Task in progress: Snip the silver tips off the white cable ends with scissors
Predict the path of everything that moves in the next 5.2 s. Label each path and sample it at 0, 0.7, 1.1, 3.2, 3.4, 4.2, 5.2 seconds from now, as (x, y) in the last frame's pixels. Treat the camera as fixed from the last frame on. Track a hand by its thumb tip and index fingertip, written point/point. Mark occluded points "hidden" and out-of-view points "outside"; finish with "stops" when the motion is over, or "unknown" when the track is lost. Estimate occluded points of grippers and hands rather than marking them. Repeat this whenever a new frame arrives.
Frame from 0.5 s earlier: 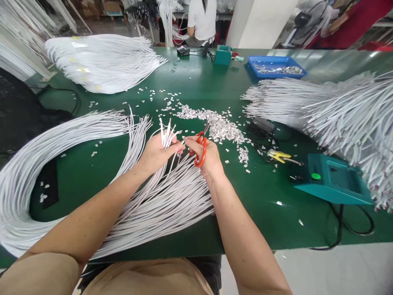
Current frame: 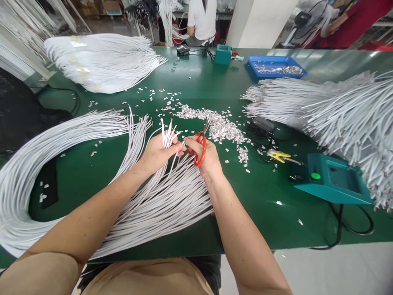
orange-handled scissors: (201, 144) (200, 144) (201, 145) hidden hidden (189, 150) (186, 150)

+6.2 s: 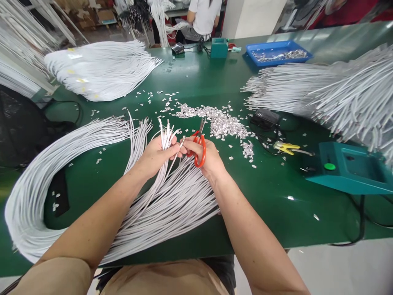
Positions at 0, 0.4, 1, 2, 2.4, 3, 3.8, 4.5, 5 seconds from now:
orange-handled scissors: (200, 144) (199, 144) (189, 149) (186, 153) (185, 154) (196, 145) (197, 145) (203, 141) (204, 142)
left hand: (183, 146)/(175, 144) (183, 147)/(174, 143) (179, 154)/(181, 140) (176, 147)/(170, 144) (176, 149)/(169, 146) (179, 151)/(174, 147) (180, 150)/(171, 146) (180, 143)/(179, 144) (183, 147)/(180, 144)
right hand: (183, 140)/(183, 143) (186, 139)/(184, 142) (180, 147)/(180, 149) (184, 155)/(188, 160) (182, 155)/(187, 160) (181, 144)/(180, 145) (185, 142)/(184, 145) (186, 136)/(186, 134) (188, 134)/(192, 143)

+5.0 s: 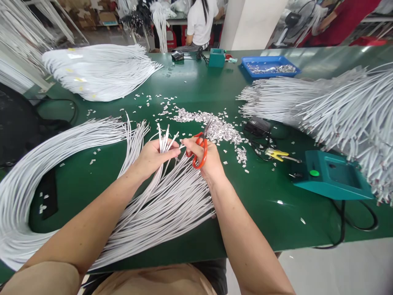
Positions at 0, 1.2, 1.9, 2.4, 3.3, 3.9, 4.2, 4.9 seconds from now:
orange-handled scissors: (201, 147) (189, 151) (187, 153) (187, 154) (200, 147) stops
left hand: (180, 150)/(177, 147) (176, 147)/(172, 145) (177, 145)/(174, 145) (173, 145)/(173, 150) (178, 148)/(178, 147) (178, 148)/(171, 142) (179, 146)/(175, 142) (183, 155)/(174, 153)
right hand: (185, 138)/(188, 146) (183, 150)/(190, 156) (182, 150)/(190, 158) (178, 151)/(191, 161) (182, 142)/(181, 142) (187, 134)/(185, 148) (190, 140)/(189, 144) (180, 146)/(183, 149)

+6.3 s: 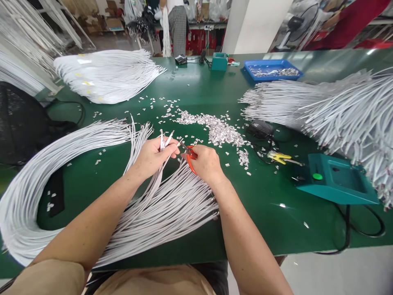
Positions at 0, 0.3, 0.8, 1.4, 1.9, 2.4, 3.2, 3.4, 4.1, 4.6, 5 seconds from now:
orange-handled scissors: (189, 155) (201, 149) (201, 150) (187, 153) (187, 152) (200, 150) (201, 148) (201, 150) (194, 150) (189, 153) (198, 150)
left hand: (178, 146)/(178, 147) (180, 149)/(181, 147) (181, 149)/(182, 148) (177, 145)/(178, 143) (179, 147)/(179, 147) (179, 149)/(180, 146) (182, 149)/(178, 141) (182, 149)/(176, 140) (177, 157)/(182, 138) (175, 156)/(167, 151) (176, 156)/(166, 150)
right hand: (185, 154)/(191, 161) (187, 143)/(184, 146) (186, 144)/(188, 148) (184, 153)/(188, 159) (187, 152)/(189, 159) (186, 144)/(184, 147) (187, 140)/(186, 145) (187, 140)/(185, 145) (186, 145)/(186, 150) (182, 152)/(181, 156) (188, 146)/(186, 147)

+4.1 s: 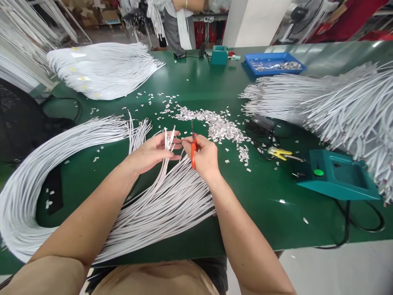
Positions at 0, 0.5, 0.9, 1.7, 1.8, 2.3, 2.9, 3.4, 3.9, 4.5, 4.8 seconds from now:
orange-handled scissors: (193, 147) (188, 149) (198, 146) (192, 147) (192, 148) (189, 150) (187, 151) (196, 143) (185, 153) stops
small bunch of white cables: (168, 151) (160, 149) (160, 149) (163, 152) (163, 152) (159, 148) (158, 148) stops
left hand: (175, 154)/(181, 134) (174, 153)/(166, 148) (175, 152)/(165, 147) (179, 154)/(181, 142) (179, 154)/(181, 142) (174, 149)/(175, 138) (174, 149)/(174, 138) (174, 147)/(174, 136) stops
right hand: (185, 142)/(185, 146) (181, 149)/(180, 153) (187, 142)/(185, 143) (181, 146)/(180, 148) (181, 147)/(180, 149) (189, 149)/(191, 155) (188, 149)/(192, 157) (186, 137)/(192, 147) (183, 150)/(188, 156) (183, 149)/(192, 158) (177, 150)/(189, 158)

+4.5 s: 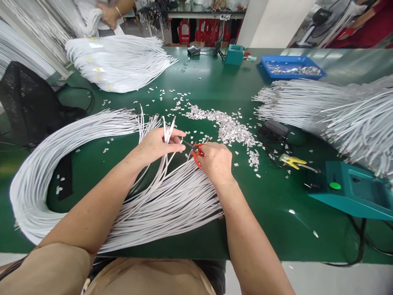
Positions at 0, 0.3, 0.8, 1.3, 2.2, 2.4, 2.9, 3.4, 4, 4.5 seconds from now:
orange-handled scissors: (195, 151) (195, 152) (194, 154) (202, 155) (209, 149) (210, 148) (228, 143) (214, 148) (211, 147) (199, 151)
small bunch of white cables: (166, 144) (167, 145) (168, 146) (168, 145) (174, 149) (174, 149) (174, 149) (184, 155) (175, 149) (172, 148)
left hand: (185, 147)/(185, 135) (188, 148)/(185, 133) (189, 149)/(187, 130) (188, 147)/(185, 145) (191, 152)/(191, 138) (190, 151)/(191, 138) (191, 149)/(194, 140) (196, 154)/(197, 155) (195, 148)/(182, 146) (190, 145)/(182, 143)
right hand: (193, 149)/(201, 159) (188, 150)/(199, 159) (187, 152)/(195, 161) (192, 151)/(194, 156) (193, 145)/(191, 144) (193, 145)/(191, 145) (217, 134)/(214, 135) (199, 140)/(195, 139) (196, 138)/(196, 144) (194, 149)/(199, 156)

